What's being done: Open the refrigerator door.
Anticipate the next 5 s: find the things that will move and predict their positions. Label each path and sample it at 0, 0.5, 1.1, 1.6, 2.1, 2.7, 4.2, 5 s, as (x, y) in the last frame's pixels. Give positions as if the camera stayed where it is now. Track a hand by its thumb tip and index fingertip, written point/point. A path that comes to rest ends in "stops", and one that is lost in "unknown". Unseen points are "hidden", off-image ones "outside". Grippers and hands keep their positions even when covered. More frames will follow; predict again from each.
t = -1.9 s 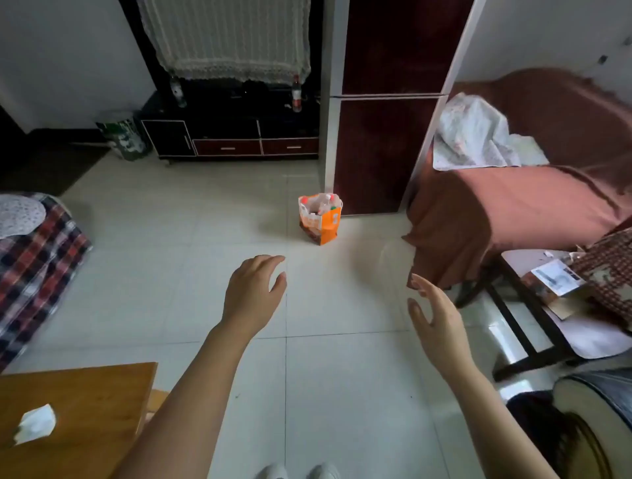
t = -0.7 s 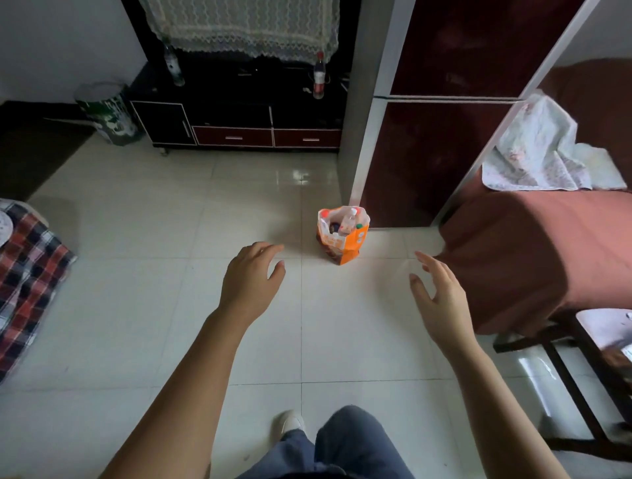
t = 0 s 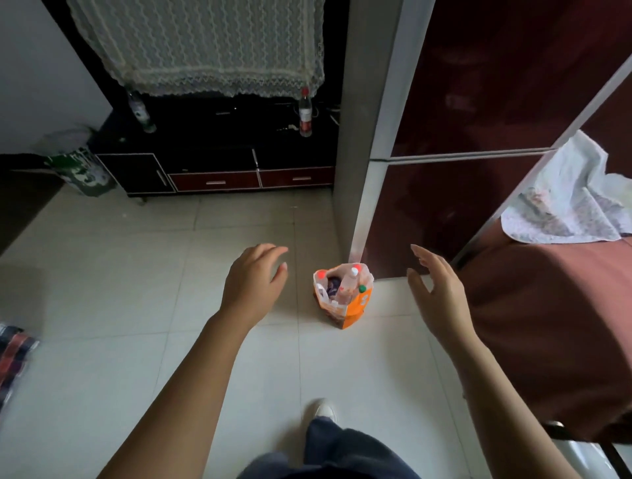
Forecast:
dark red upper refrigerator door: (499, 69) (499, 69) (499, 69) (499, 69) (499, 69) outside outside outside
left hand: (280, 262)/(283, 247) (295, 187)/(299, 179) (319, 122)/(328, 128) (343, 68)/(356, 59) (380, 9)/outside (384, 23)/outside (537, 9)/outside outside
right hand: (409, 271)/(413, 244) (385, 193)/(389, 175) (367, 155)/(380, 143) (385, 77)/(406, 63) outside outside (627, 96)/outside outside

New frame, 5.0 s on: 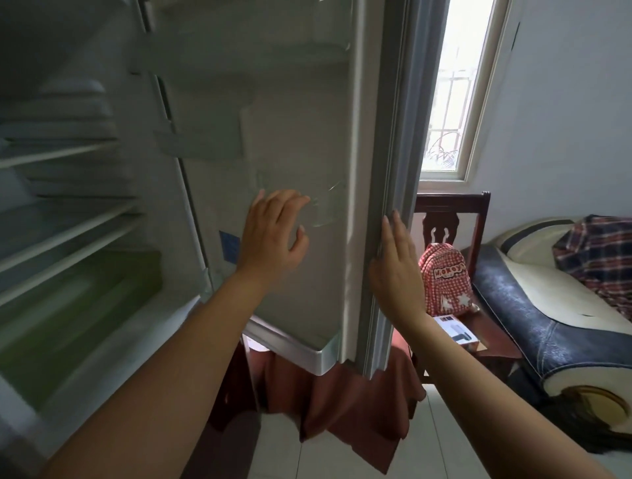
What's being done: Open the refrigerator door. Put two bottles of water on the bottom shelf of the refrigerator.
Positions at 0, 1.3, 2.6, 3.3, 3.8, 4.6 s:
dark red upper refrigerator door: (296, 158) (301, 164) (304, 312) stops
left hand: (297, 225)/(303, 197) (350, 210)/(359, 174) outside outside outside outside
right hand: (379, 257)/(386, 219) (394, 227)/(402, 195) outside outside outside outside

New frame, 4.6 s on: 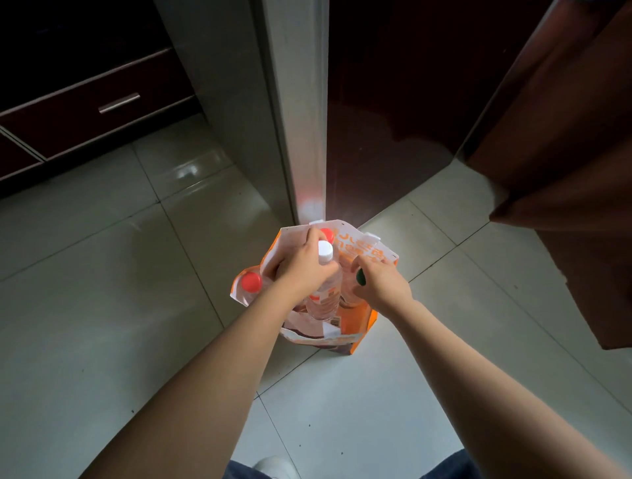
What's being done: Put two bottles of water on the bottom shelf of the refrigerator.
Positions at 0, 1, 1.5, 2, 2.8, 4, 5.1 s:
clear bottle with white cap: (323, 284) (302, 251) hidden hidden hidden hidden hidden
clear bottle with green cap and green label: (353, 286) (380, 245) hidden hidden hidden hidden hidden
left hand: (331, 260)/(323, 244) (317, 233)/(305, 207) unknown
right hand: (355, 278)/(356, 267) (387, 231)/(393, 204) unknown

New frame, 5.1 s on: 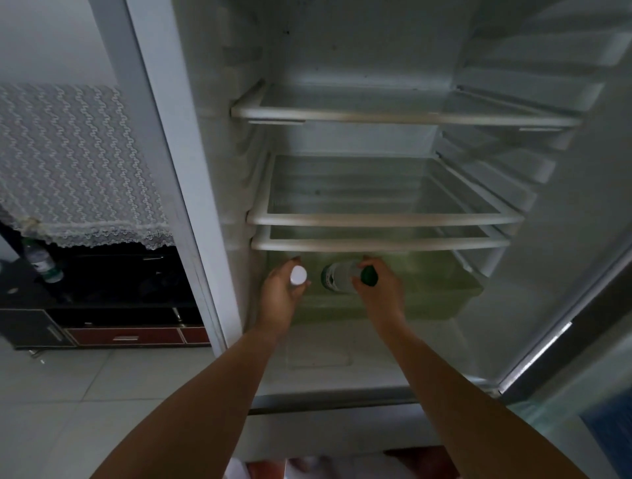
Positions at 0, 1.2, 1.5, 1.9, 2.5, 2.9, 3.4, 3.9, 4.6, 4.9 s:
clear bottle with green cap and green label: (345, 277) (332, 273) (331, 273) (329, 272) (326, 272) (321, 272) (317, 272) (312, 271) (308, 276) (308, 276)
left hand: (306, 286)/(300, 261) (317, 290)/(315, 274) (305, 287)/(306, 287) (309, 297)/(297, 286) (306, 290)/(300, 271) (289, 323)/(306, 281) (259, 295)/(272, 269) (262, 293)/(262, 286) (265, 328)/(277, 303) (188, 414)/(206, 383)
right hand: (354, 278)/(356, 265) (339, 283)/(349, 267) (341, 284)/(346, 265) (344, 286)/(335, 280) (342, 285)/(332, 273) (333, 292)/(324, 283) (324, 293)/(319, 288) (316, 287)/(316, 289) (331, 321)/(328, 301) (303, 437)/(308, 396)

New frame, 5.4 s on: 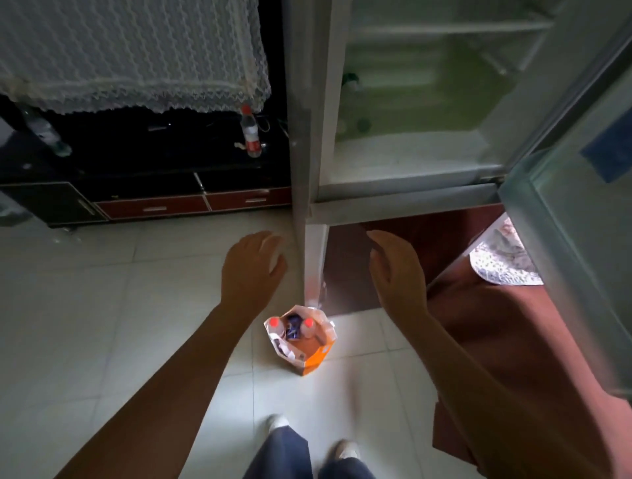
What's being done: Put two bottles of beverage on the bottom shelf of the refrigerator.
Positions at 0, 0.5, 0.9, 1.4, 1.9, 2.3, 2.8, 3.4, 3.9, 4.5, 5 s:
red-capped bottle with red and white label: (275, 328) (275, 328) (275, 328) (282, 328) (284, 331) (289, 330) (317, 338) (348, 384) (455, 229) (490, 67) (442, 31)
red-capped bottle with red and blue label: (308, 328) (308, 328) (308, 328) (305, 328) (306, 330) (312, 330) (360, 324) (413, 368) (539, 244) (562, 86) (505, 35)
left hand: (281, 256)/(277, 245) (291, 319)/(285, 315) (274, 330)/(278, 319) (275, 327)/(278, 314) (280, 328)/(279, 323) (286, 325)/(284, 320) (315, 315)/(304, 300) (340, 322)/(338, 300) (413, 210)/(404, 183) (447, 98)/(435, 68) (421, 61)/(413, 34)
right hand: (375, 250)/(371, 237) (336, 310)/(338, 300) (313, 321)/(313, 310) (305, 325)/(304, 313) (308, 326)/(308, 321) (315, 328)/(316, 320) (367, 319)/(372, 306) (432, 359)/(441, 340) (553, 251)/(565, 223) (557, 105)/(570, 82) (505, 58)/(513, 38)

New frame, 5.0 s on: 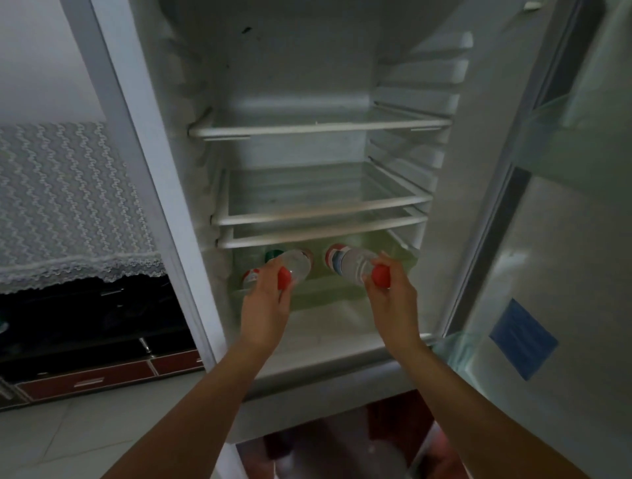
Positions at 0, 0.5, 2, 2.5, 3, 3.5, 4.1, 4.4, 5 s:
red-capped bottle with red and blue label: (354, 265) (348, 257) (353, 254) (354, 256) (345, 249) (327, 251) (325, 257) stops
left hand: (290, 281)/(282, 258) (304, 278)/(297, 255) (309, 270)/(305, 273) (300, 280)/(295, 272) (298, 301)/(288, 287) (294, 310)/(289, 279) (296, 298)/(290, 279) (296, 298)/(290, 279) (299, 291)/(293, 269)
right hand: (367, 274)/(371, 256) (361, 276)/(365, 258) (367, 273)/(370, 268) (366, 271)/(370, 261) (357, 255)/(358, 242) (341, 251)/(339, 249) (331, 269)/(325, 258) (324, 266)/(331, 275) (333, 292)/(332, 266)

